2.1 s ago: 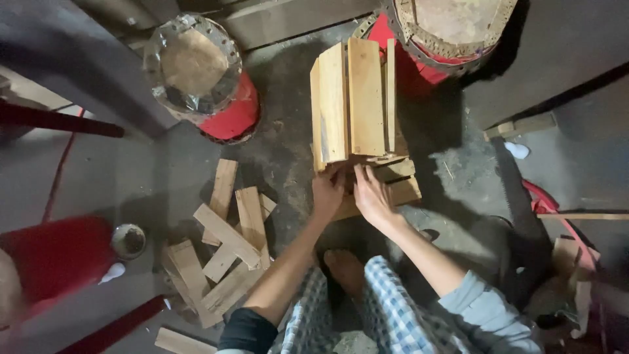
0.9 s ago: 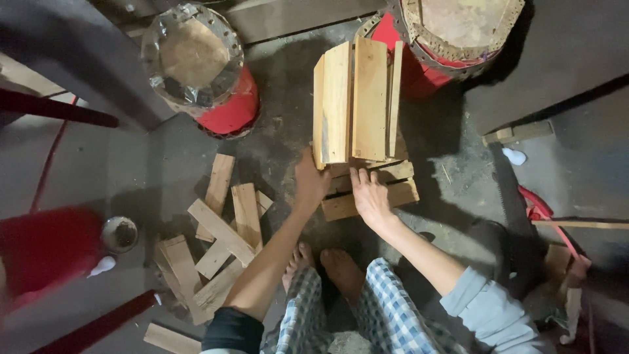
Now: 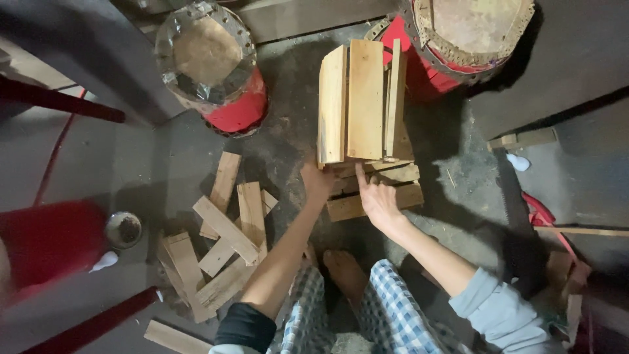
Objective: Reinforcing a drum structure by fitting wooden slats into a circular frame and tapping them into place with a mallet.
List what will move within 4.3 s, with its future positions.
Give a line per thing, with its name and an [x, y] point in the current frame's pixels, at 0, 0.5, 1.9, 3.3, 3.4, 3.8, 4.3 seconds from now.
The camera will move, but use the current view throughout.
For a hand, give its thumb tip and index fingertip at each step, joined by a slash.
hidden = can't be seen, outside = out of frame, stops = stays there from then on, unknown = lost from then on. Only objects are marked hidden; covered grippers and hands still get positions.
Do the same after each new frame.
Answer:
right hand: [371, 190]/[360, 163] [369, 193]/[361, 159] [383, 50]/[392, 16] [380, 24]/[369, 37] [379, 28]/[380, 27] [380, 30]/[378, 44] [372, 29]/[382, 26]

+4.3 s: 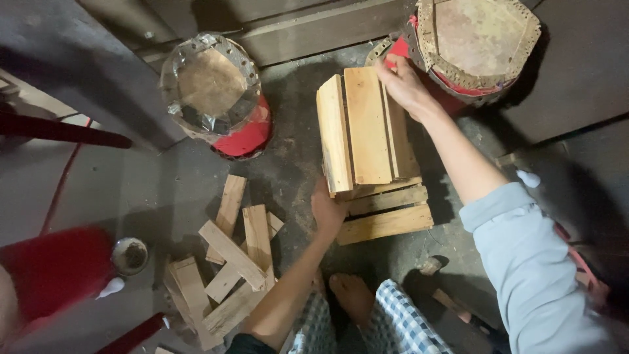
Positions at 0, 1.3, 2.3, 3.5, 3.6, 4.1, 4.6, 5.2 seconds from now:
left hand: [342, 197]/[332, 177] [336, 193]/[328, 176] [343, 197]/[331, 181] [347, 196]/[337, 182] [340, 187]/[336, 183] [346, 198]/[330, 181] [352, 196]/[330, 181] [357, 190]/[331, 183]
right hand: [377, 63]/[386, 57] [428, 104]/[423, 99] [371, 196]/[372, 197] [374, 200]/[375, 206] [370, 200]/[374, 203] [371, 198]/[373, 201] [370, 199]/[374, 203] [363, 189]/[366, 181]

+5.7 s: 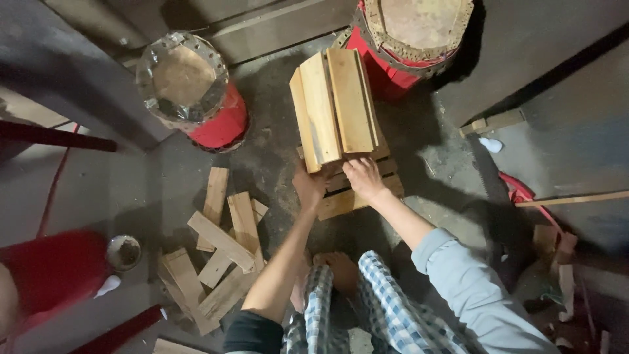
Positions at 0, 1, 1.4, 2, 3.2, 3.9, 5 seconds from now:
claw hammer with wooden handle: [425, 262] [425, 262] [425, 262] [425, 262] [430, 263] [425, 256] [376, 168]
left hand: [328, 166]/[311, 159] outside [379, 232]/[386, 214] [340, 159]/[333, 169] [331, 166]/[331, 163] [329, 160]/[327, 160] [327, 162]/[326, 166]
right hand: [345, 168]/[348, 171] [352, 162]/[352, 163] [352, 168]/[350, 164] [350, 169]/[345, 166] [329, 257]/[326, 252] [425, 254]/[422, 245] [364, 166]/[352, 158]

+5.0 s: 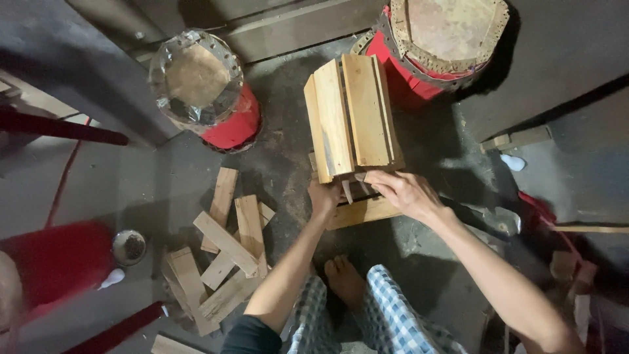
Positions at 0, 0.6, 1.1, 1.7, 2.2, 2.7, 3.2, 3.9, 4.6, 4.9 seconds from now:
claw hammer with wooden handle: [391, 188] [392, 187] [391, 188] [392, 188] [391, 188] [391, 185] [388, 192] [389, 189] [399, 203] [417, 252]
right hand: [379, 187]/[367, 177] [375, 188]/[366, 179] [373, 185]/[364, 179] [375, 186]/[364, 180] [373, 187]/[364, 180] [373, 180]/[364, 174] [372, 190]/[364, 184] [374, 188]/[364, 179] [381, 205]/[369, 182] [403, 250]/[398, 231]

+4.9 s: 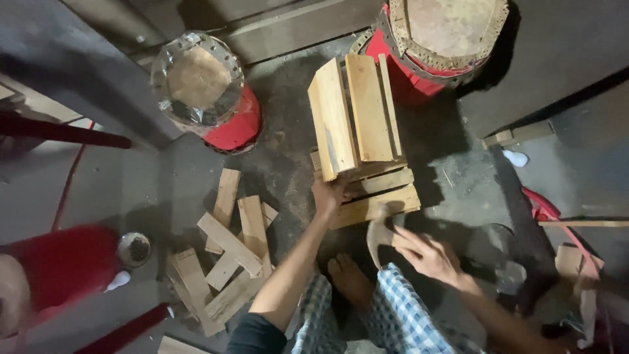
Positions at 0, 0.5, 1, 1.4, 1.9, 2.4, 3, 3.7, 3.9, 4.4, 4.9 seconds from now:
wooden slatted drum frame: [354, 117] [355, 115] [352, 115] [353, 115] [353, 116] [351, 115] [351, 113] [351, 113] [354, 116] [365, 129] [361, 128]
claw hammer with wooden handle: [418, 250] [442, 276] stops
left hand: [345, 175]/[344, 176] [346, 175]/[342, 176] [346, 173]/[343, 180] [346, 174]/[346, 184] [347, 175]/[344, 184] [350, 173]/[320, 155] [333, 168]/[311, 148] [330, 167]/[316, 153] [328, 173]/[316, 157] [328, 183]/[317, 163] [326, 181]/[315, 168]
right hand: [404, 248]/[399, 230] [428, 257]/[423, 244] [357, 177]/[363, 181] [357, 178]/[360, 170] [359, 175]/[360, 173] [356, 177]/[355, 169] [358, 177]/[353, 166] [396, 129]/[384, 122] [396, 133]/[394, 130] [401, 164]/[395, 152] [398, 158]/[391, 152]

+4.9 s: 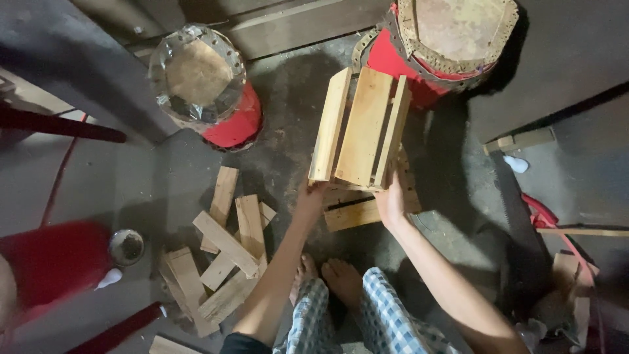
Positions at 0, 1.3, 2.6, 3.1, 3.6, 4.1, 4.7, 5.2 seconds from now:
wooden slatted drum frame: [361, 130] [363, 132] [363, 135] [361, 134] [369, 139] [368, 158] stops
left hand: [324, 183]/[313, 169] [320, 184]/[312, 159] [336, 193]/[333, 191] [336, 183]/[331, 185] [326, 179]/[318, 177] [316, 176]/[314, 172] [316, 175]/[312, 166] [309, 169]/[307, 159]
right hand: [398, 162]/[390, 155] [428, 122]/[426, 117] [418, 83]/[417, 93] [417, 84]/[416, 94] [442, 109]/[433, 111] [450, 151]/[446, 159] [454, 136]/[433, 129] [449, 139]/[429, 138]

